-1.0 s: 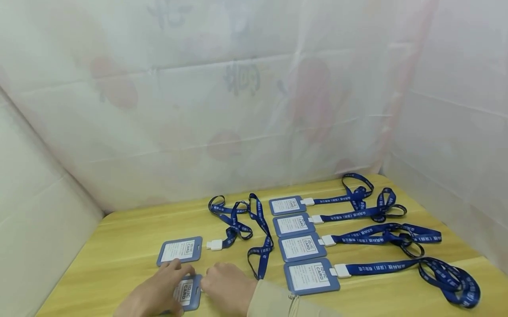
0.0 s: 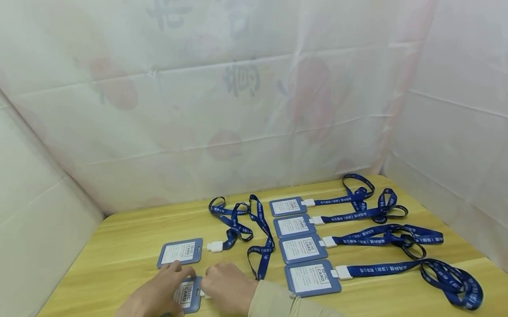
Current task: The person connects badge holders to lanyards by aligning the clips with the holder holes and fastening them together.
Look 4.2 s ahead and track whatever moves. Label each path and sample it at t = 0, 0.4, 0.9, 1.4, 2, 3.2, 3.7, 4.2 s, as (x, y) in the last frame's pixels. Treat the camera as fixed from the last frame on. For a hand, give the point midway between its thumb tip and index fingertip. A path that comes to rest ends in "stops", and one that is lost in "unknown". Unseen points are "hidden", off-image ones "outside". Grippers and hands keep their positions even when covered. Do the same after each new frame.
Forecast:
right hand: (206, 299) (202, 302) (202, 302) (203, 303) (201, 309) (199, 312) stops

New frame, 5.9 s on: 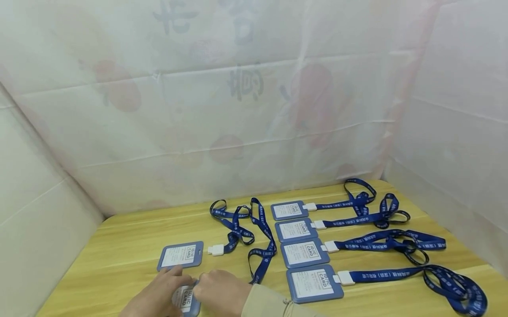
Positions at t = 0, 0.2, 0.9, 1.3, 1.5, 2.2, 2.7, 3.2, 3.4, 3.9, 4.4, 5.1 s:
right hand: (197, 316) (198, 312) (202, 304) stops

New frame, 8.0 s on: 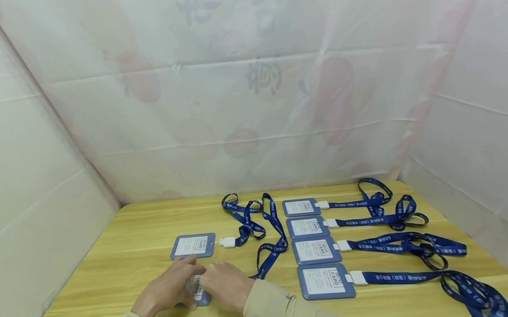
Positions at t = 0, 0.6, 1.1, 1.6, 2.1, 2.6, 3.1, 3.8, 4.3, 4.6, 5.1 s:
left hand: (203, 297) (205, 295) (204, 295) (206, 293) (205, 291) (204, 265) (204, 259) (209, 248) (210, 241) (208, 245) (209, 248)
right hand: (207, 297) (211, 293) (213, 291) (215, 291) (214, 288) (217, 273) (218, 269) (222, 256) (223, 250) (224, 248) (225, 244)

